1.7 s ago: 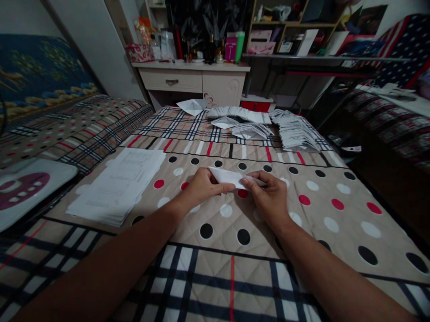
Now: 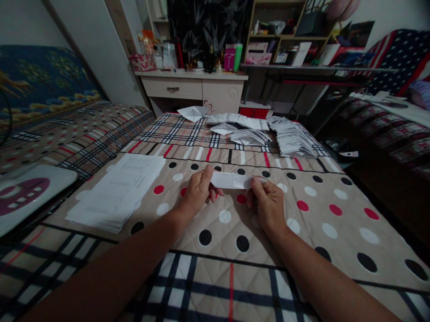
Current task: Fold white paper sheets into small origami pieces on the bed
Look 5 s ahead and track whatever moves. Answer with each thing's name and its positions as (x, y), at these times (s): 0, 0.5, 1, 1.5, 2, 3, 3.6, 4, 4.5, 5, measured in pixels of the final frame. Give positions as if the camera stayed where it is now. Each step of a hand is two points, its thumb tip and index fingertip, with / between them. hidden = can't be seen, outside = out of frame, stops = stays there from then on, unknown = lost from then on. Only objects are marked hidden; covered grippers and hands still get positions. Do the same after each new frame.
folded white paper boat: (232, 181) (233, 175) (228, 182) (241, 169) (249, 142) hidden hidden hidden hidden hidden
white paper sheet with printed table: (122, 188) (122, 188) (122, 188) (122, 188) (122, 188) (122, 188) (122, 188) (122, 188) (122, 188) (131, 185)
left hand: (214, 165)/(222, 183) (220, 169)/(224, 168) (219, 181)/(227, 175) (230, 178)/(228, 166) (230, 177)/(232, 170) (229, 181)/(235, 175) (173, 192)/(173, 173) (146, 201)/(138, 177) (140, 197)/(137, 180) (131, 179)/(117, 164)
right hand: (252, 175)/(247, 186) (251, 177)/(247, 176) (241, 182)/(240, 177) (254, 165)/(255, 165) (257, 141)/(256, 141) (236, 169)/(239, 165) (227, 183)/(226, 181) stops

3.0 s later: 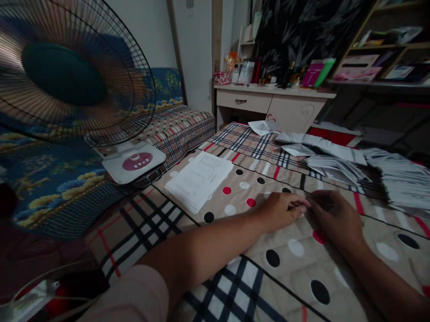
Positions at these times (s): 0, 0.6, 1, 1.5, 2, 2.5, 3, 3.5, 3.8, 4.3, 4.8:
white paper sheet with printed table: (201, 180) (201, 180) (201, 180) (201, 180) (204, 179) (205, 180) (211, 188) (221, 199) (222, 199) (222, 194) (236, 205)
left hand: (304, 211)/(312, 207) (243, 199)/(244, 181) (214, 197)/(211, 174) (211, 192)/(209, 176) (205, 173)/(197, 158) (204, 173)/(199, 162) (207, 200)/(205, 184) (206, 235)/(215, 215) (214, 233)/(218, 228) (233, 228)/(248, 229) (262, 219)/(264, 229)
right hand: (311, 200)/(314, 196) (300, 212)/(296, 209) (300, 212)/(296, 210) (300, 212)/(296, 210) (301, 212)/(296, 210) (301, 212)/(296, 210) (300, 211)/(297, 210) (301, 212)/(297, 210) (301, 212)/(297, 210) (301, 212)/(298, 210) (292, 217)/(290, 201)

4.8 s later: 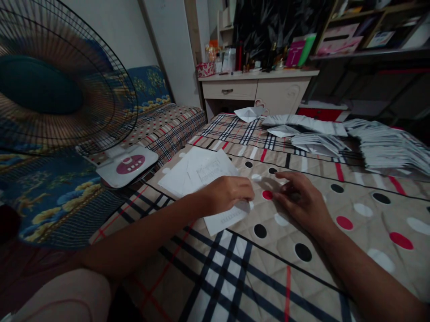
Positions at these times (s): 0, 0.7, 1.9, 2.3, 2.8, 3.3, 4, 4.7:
white paper sheet with printed table: (219, 186) (260, 176) (267, 176) (270, 168) (269, 168) (278, 166) (274, 172) (278, 173)
white paper sheet with sparse writing: (197, 174) (209, 174) (194, 173) stops
left hand: (247, 197)/(249, 206) (236, 209)/(238, 199) (246, 194)/(256, 189) (252, 172)/(249, 170) (253, 171)/(249, 166) (261, 164)/(256, 166) (256, 159)/(251, 165) (259, 161)/(254, 167)
right hand: (276, 192)/(274, 178) (287, 190)/(278, 192) (288, 191)/(289, 192) (293, 182)/(293, 184) (292, 178)/(293, 180) (301, 169)/(304, 172) (300, 170)/(309, 166) (303, 170)/(307, 177)

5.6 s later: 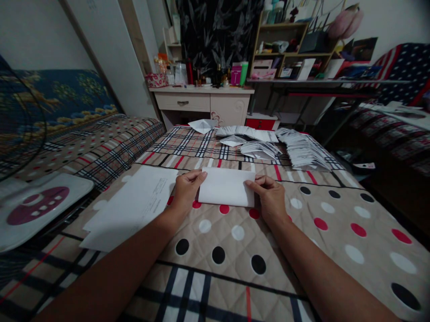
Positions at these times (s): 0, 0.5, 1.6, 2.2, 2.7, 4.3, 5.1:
white paper sheet with printed table: (227, 187) (228, 187) (228, 188) (228, 188) (230, 192) (228, 196) (222, 197)
right hand: (246, 181)/(255, 186) (246, 181)/(257, 186) (246, 181)/(257, 186) (246, 181)/(256, 186) (246, 183)/(256, 182) (180, 195)/(201, 172) (244, 208)/(242, 188)

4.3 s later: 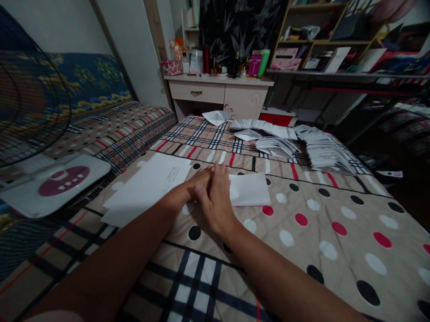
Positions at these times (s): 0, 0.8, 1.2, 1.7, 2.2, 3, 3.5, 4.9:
white paper sheet with printed table: (242, 190) (234, 190) (239, 190) (235, 191) (240, 189) (251, 184) (243, 200) (252, 186)
right hand: (195, 184)/(216, 163) (255, 204)/(255, 183) (257, 201)/(257, 182) (257, 201)/(257, 182) (269, 199)/(260, 183) (269, 193)/(265, 189) (266, 196)/(264, 182) unknown

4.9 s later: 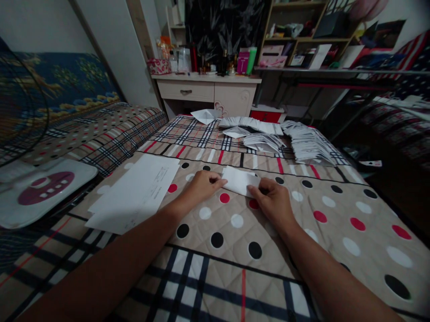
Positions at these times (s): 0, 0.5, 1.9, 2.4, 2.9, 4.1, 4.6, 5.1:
left hand: (226, 180)/(223, 188) (225, 177)/(223, 178) (227, 177)/(222, 177) (226, 175)/(222, 177) (227, 174)/(221, 176) (227, 174)/(214, 171) (223, 181)/(219, 172) (222, 183)/(224, 182)

